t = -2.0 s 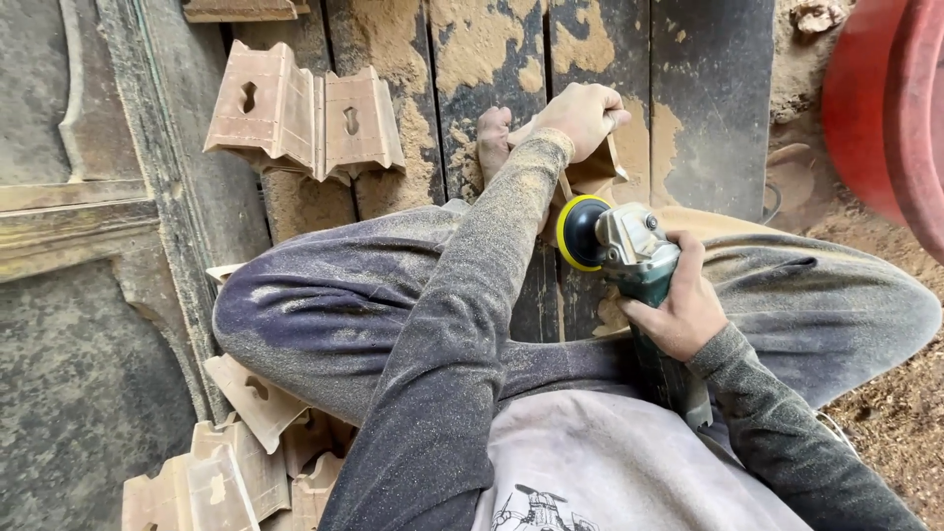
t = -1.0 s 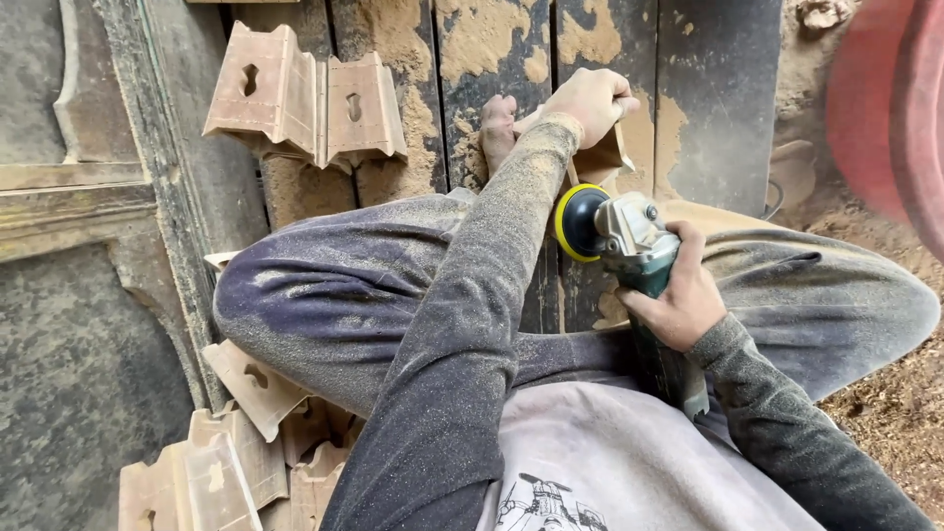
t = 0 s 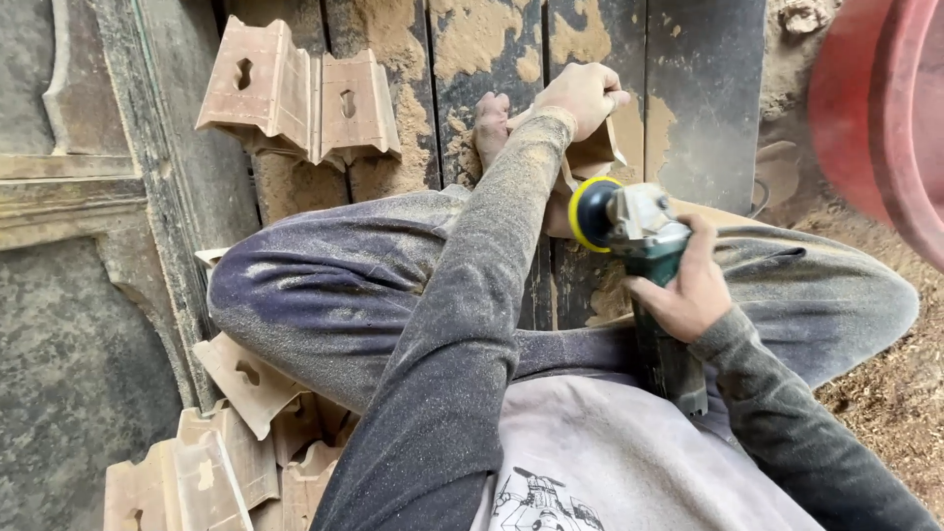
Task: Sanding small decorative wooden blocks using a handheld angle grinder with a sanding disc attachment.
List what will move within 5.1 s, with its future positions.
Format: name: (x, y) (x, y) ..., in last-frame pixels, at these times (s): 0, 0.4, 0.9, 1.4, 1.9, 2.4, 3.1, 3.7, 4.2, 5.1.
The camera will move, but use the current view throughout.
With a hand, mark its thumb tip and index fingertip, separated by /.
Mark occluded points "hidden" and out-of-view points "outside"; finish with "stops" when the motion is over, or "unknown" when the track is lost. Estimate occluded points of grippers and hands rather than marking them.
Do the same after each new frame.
green angle grinder with yellow sanding disc: (653, 265) (645, 265) (663, 265) (642, 265) (644, 264) (645, 261) (653, 258) (663, 263) (692, 270) (689, 277)
hollow carved wooden block: (590, 150) (592, 147) (589, 158) (594, 147) (590, 151) (591, 147) (586, 146) (584, 153) (546, 86) (532, 131)
left hand: (621, 95)/(610, 113) (625, 93)/(615, 110) (623, 95)/(612, 111) (629, 94)/(618, 109) (628, 98)/(619, 114) (625, 97)/(611, 119) (621, 97)/(614, 113) (617, 108)/(618, 114) (509, 96)/(532, 26) (565, 96)/(549, 88)
right hand: (639, 282)/(684, 216) (630, 282)/(669, 217) (646, 276)/(693, 217) (627, 284)/(666, 213) (632, 279)/(671, 214) (629, 279)/(669, 213) (634, 274)/(680, 213) (633, 267)/(690, 217) (674, 278)/(733, 230) (671, 288)/(728, 237)

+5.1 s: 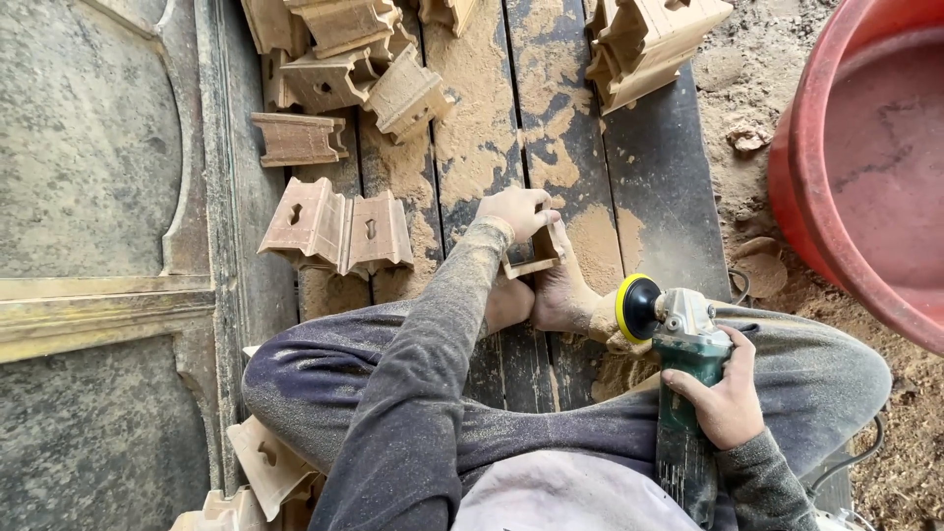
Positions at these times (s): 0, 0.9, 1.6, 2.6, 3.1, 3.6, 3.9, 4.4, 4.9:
green angle grinder with yellow sanding disc: (689, 366) (669, 356) (635, 344) (658, 338) (647, 336) (651, 333) (667, 333) (647, 333) (647, 333)
hollow carved wooden block: (533, 245) (550, 262) (556, 266) (557, 262) stops
left hand: (555, 217)/(544, 212) (574, 229)/(570, 234) (588, 234)/(581, 236) (583, 232)/(577, 235) (587, 226)/(582, 232) stops
right hand: (671, 377)/(722, 327) (639, 358)/(695, 311) (614, 354)/(648, 297) (636, 342)/(680, 295) (626, 346)/(664, 294) (631, 346)/(669, 291) (642, 342)/(692, 294) (630, 348)/(667, 291) (630, 342)/(674, 292)

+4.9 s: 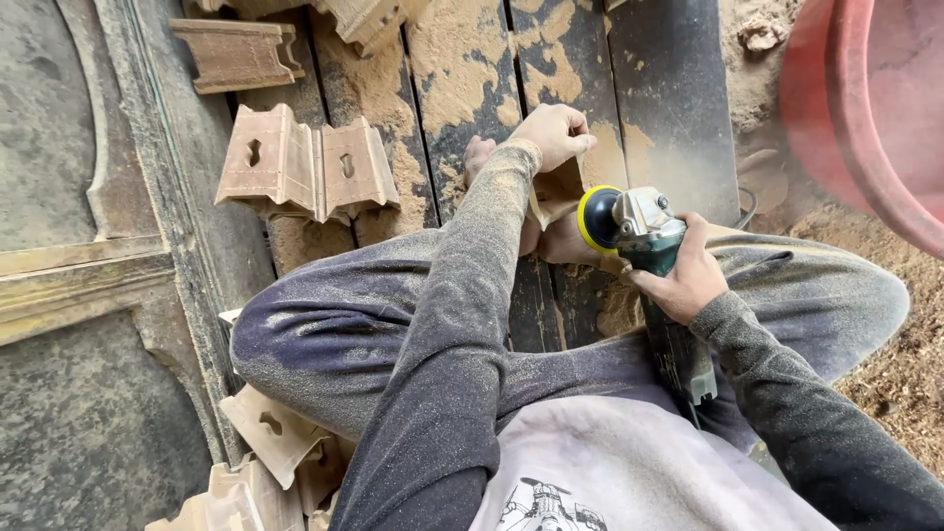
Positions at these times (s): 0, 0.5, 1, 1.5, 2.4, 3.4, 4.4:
green angle grinder with yellow sanding disc: (653, 260) (642, 259) (652, 259) (675, 256) (659, 260) (689, 275) (634, 277)
left hand: (586, 142)/(579, 149) (589, 150)/(583, 150) (592, 150)/(586, 150) (589, 150)/(583, 151) (586, 157)/(578, 156) (579, 155)/(575, 152) (604, 129)/(588, 146)
right hand: (636, 271)/(683, 214) (620, 272)/(657, 216) (631, 273)/(672, 218) (650, 261)/(699, 214) (632, 263)/(680, 216) (654, 275)/(717, 226) (622, 299)/(651, 228)

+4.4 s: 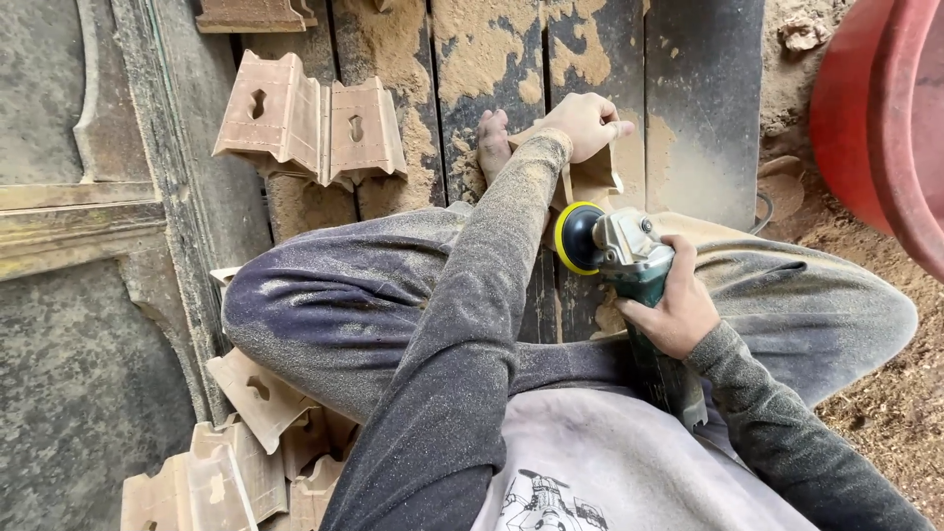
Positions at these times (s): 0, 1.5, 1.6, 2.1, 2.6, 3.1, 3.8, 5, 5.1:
green angle grinder with yellow sanding disc: (643, 283) (643, 275) (645, 275) (664, 280) (647, 279) (650, 272) (659, 279) (702, 295) (701, 291)
hollow carved wooden block: (587, 170) (592, 164) (593, 164) (587, 172) (588, 167) (590, 165) (586, 170) (545, 159) (539, 146)
left hand: (628, 126)/(609, 140) (627, 124)/(615, 135) (627, 124)/(612, 138) (623, 127)/(614, 137) (626, 125)/(616, 135) (622, 122)/(614, 131) (619, 126)/(616, 133) (536, 169)/(505, 156) (519, 153)/(503, 133)
right hand: (628, 304)/(666, 235) (624, 296)/(663, 235) (629, 297)/(669, 234) (636, 288)/(689, 236) (622, 290)/(667, 236) (627, 286)/(671, 233) (630, 284)/(686, 232) (678, 302)/(730, 266) (677, 304)/(730, 267)

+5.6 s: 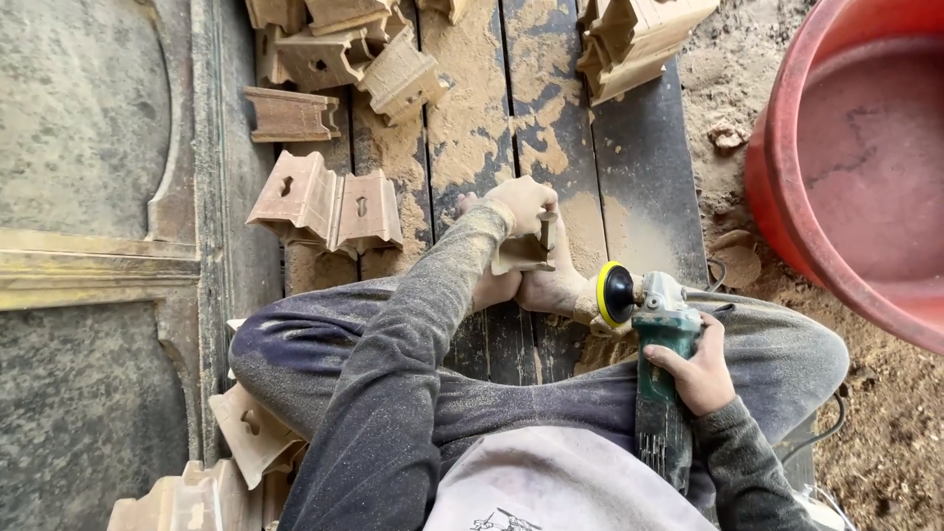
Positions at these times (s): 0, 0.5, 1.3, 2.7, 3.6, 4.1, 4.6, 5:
green angle grinder with yellow sanding disc: (664, 342) (648, 333) (636, 321) (643, 315) (622, 327) (614, 327) (623, 326) (611, 323)
hollow carved wooden block: (524, 246) (537, 254) (548, 256) (547, 250) (565, 231) (568, 233) (561, 240) (561, 235)
left hand: (533, 221)/(547, 218) (568, 222)/(567, 226) (582, 217)/(580, 230) (586, 224)/(585, 234) (592, 203)/(594, 213) (597, 199)/(600, 209) (587, 202)/(592, 210) (587, 203)/(592, 211)
right hand: (638, 350)/(689, 315) (620, 341)/(668, 293) (614, 328)/(652, 279) (619, 319)/(661, 277) (593, 337)/(632, 287) (598, 346)/(630, 293) (603, 340)/(639, 290) (596, 337)/(628, 290)

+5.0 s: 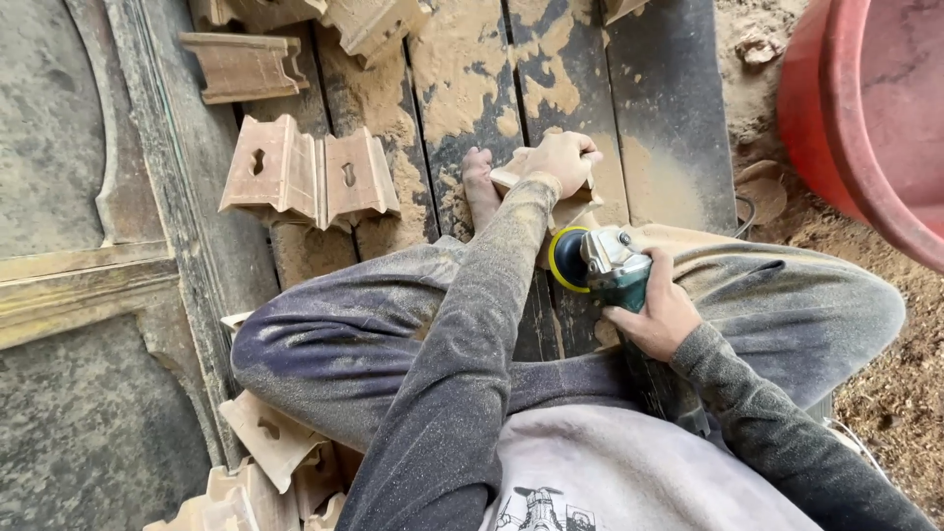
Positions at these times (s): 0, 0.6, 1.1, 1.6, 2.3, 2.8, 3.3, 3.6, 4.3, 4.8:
green angle grinder with yellow sanding disc: (625, 292) (646, 301) (688, 309) (688, 314) (684, 311) (677, 306) (656, 311) (677, 308) (646, 279) (700, 282)
hollow carved wooden block: (565, 192) (560, 211) (522, 223) (539, 200) (549, 205) (562, 207) (565, 220) (557, 221) (550, 229) (560, 228)
left hand: (595, 155)/(599, 162) (597, 157)/(589, 173) (535, 256)/(493, 178) (539, 248)/(514, 172) (544, 249)/(533, 163) (555, 244)/(544, 177) (564, 245)/(561, 193) (550, 249)/(542, 192) (544, 252)/(538, 197) (556, 255)/(546, 204)
right hand: (610, 308)/(644, 254) (619, 311)/(664, 260) (656, 321)/(717, 278) (655, 322)/(714, 278) (653, 319)/(712, 273) (649, 312)/(705, 258) (630, 330)/(672, 267) (651, 321)/(701, 267) (618, 291)/(666, 230) (681, 293)/(738, 245)

